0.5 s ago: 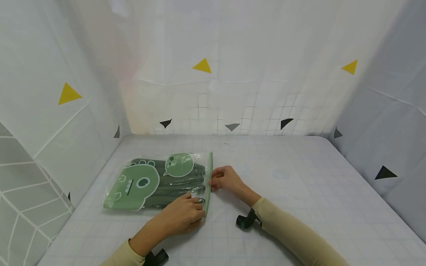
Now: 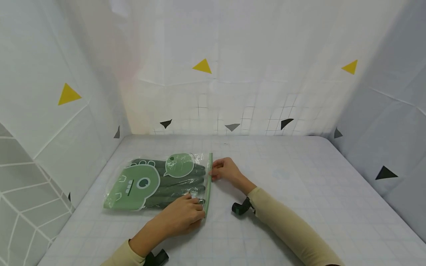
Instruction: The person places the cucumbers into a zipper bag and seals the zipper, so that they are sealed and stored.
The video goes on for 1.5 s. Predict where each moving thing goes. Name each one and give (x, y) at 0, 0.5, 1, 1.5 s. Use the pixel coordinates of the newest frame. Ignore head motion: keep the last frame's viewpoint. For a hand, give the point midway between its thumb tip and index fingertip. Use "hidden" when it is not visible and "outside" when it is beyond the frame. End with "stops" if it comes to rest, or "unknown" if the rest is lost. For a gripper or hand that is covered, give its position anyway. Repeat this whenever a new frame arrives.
right hand: (214, 171) (214, 164) (216, 156) (215, 158)

